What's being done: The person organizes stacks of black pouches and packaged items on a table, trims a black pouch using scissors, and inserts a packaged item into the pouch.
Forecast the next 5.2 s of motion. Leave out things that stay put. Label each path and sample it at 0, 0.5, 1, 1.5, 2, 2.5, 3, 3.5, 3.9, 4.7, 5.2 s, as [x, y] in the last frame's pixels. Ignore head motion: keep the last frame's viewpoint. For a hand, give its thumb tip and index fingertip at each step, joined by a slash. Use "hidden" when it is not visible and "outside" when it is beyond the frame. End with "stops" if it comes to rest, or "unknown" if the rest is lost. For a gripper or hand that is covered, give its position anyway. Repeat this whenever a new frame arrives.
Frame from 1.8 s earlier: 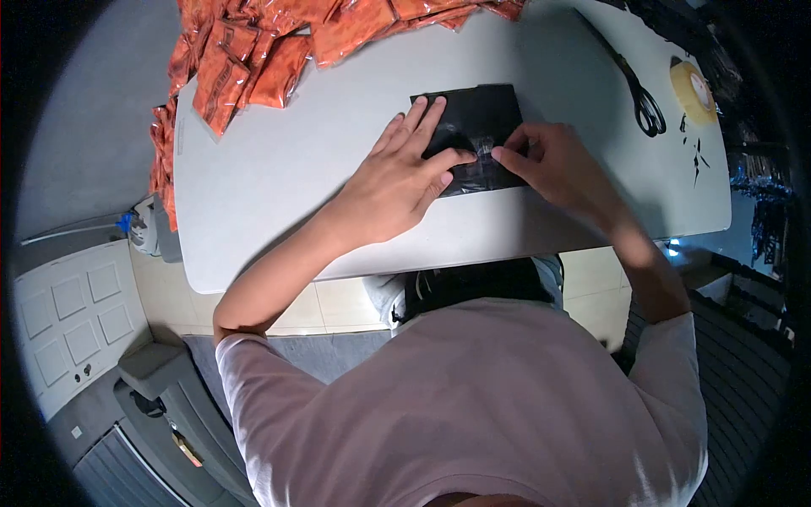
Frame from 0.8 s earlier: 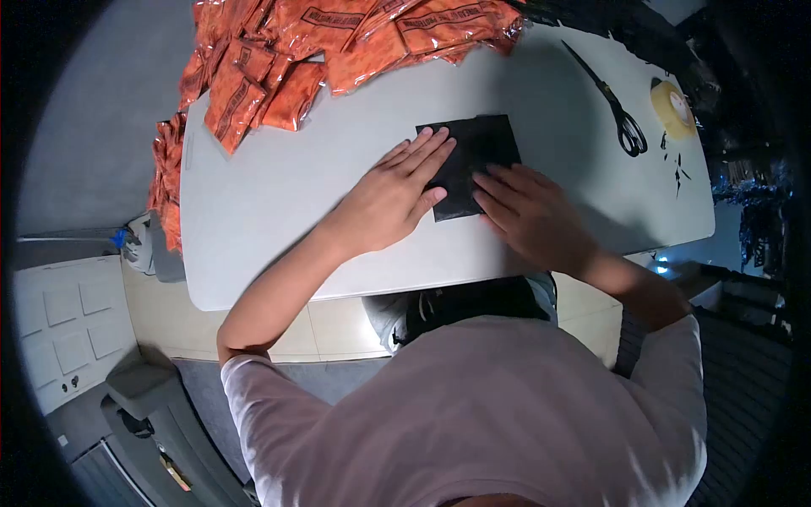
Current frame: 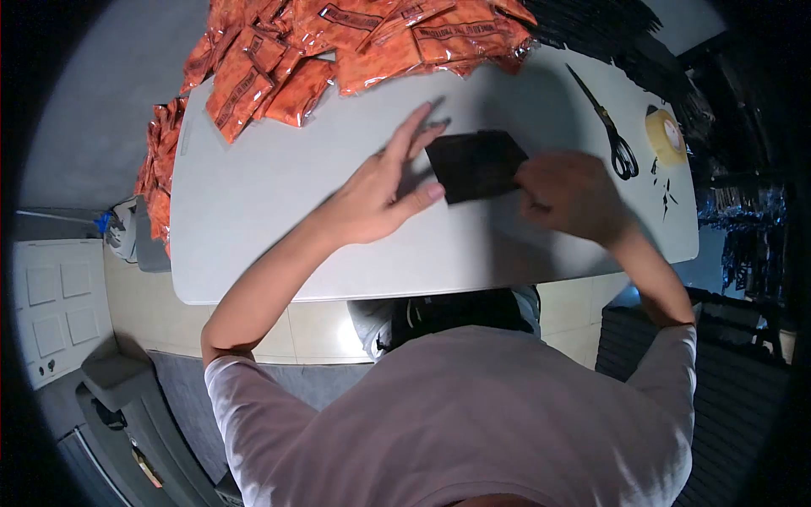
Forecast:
small folded black pouch: [479, 166] [523, 175] [529, 172] [531, 178] [612, 95] [604, 88] stops
black-handled scissors: [606, 120] [606, 120] [606, 120] [606, 120] [606, 120] [606, 120] [606, 120] [606, 120] [604, 120] [688, 189] [683, 189]
left hand: [440, 189]/[429, 110] [419, 148]/[407, 102] [481, 228]/[509, 180] [478, 227]/[500, 168] [478, 227]/[495, 162] [478, 226]/[497, 163] [478, 224]/[498, 161] [478, 227]/[496, 167] stops
right hand: [531, 196]/[527, 180] [501, 169]/[491, 131] [496, 187]/[476, 143] [536, 171]/[564, 134] [630, 81]/[632, 89] [590, 68]/[613, 69] [586, 57]/[613, 63] [582, 60]/[614, 65] [601, 128]/[608, 123] [686, 197]/[689, 199] [631, 57]/[636, 56]

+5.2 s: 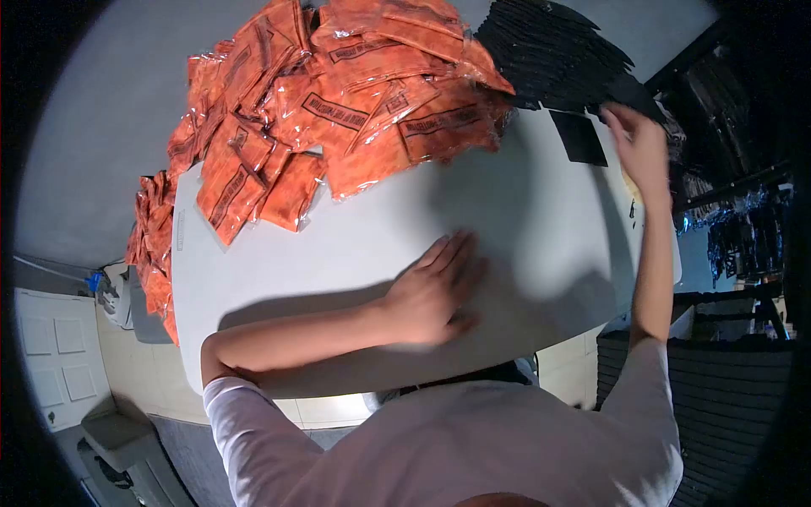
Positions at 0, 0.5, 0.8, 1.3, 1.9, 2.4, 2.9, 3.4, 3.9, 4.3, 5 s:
orange item in clear wrap: [487, 66] [454, 5] [508, 214] [488, 259] [494, 259] [493, 249] [486, 250] [473, 237] [458, 224] [483, 220] [483, 220]
flat black plastic pouch: hidden hidden hidden hidden hidden hidden [639, 102] [619, 108] [643, 182] [446, 277] [438, 310]
left hand: [470, 318]/[482, 260] [463, 309]/[472, 257] [446, 362]/[465, 364] [447, 279]/[472, 237] [453, 281]/[471, 241] [471, 295]/[484, 225] [464, 287]/[469, 227] unknown
right hand: [608, 120]/[612, 116] [478, 3]/outside [536, 232]/[535, 223] [471, 262]/[486, 216] [466, 274]/[485, 214] [475, 272]/[498, 208] [630, 114]/[628, 107] [630, 94]/[629, 92] [647, 216]/[644, 205] [501, 331]/[491, 321] [656, 245]/[658, 239]

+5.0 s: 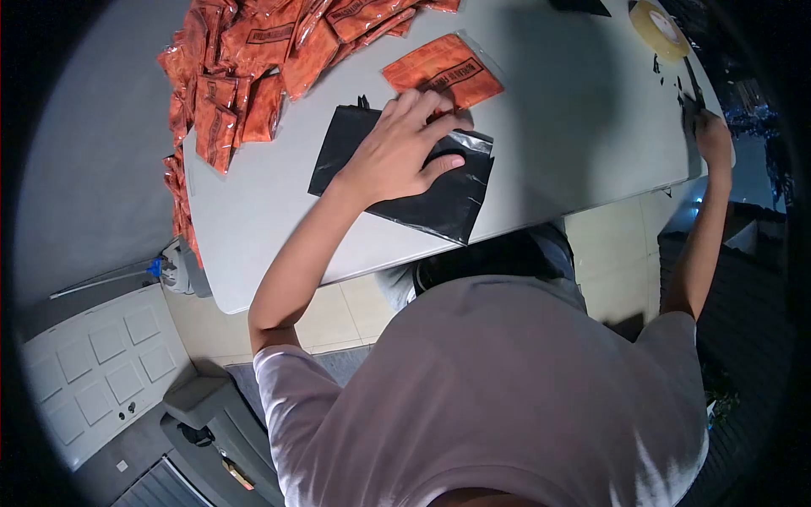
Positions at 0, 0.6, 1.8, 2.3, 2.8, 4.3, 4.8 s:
black-handled scissors: [697, 96] [699, 104] [700, 102] [700, 102] [707, 108] [363, 160] [433, 141]
flat black plastic pouch: [403, 175] [353, 122] [392, 177] [396, 173] [395, 171] [368, 182] [367, 176]
left hand: [458, 161]/[465, 124] [377, 124]/[374, 118] [396, 129]/[381, 112] [390, 136]/[385, 113] [379, 164]/[383, 114] [307, 231]/[298, 217] [318, 196]/[301, 184]
right hand: [698, 113]/[700, 107] [706, 130]/[709, 120] [705, 125]/[709, 126] [706, 123]/[711, 123] [712, 128]/[713, 121] [414, 185]/[418, 164] [452, 234]/[470, 195]

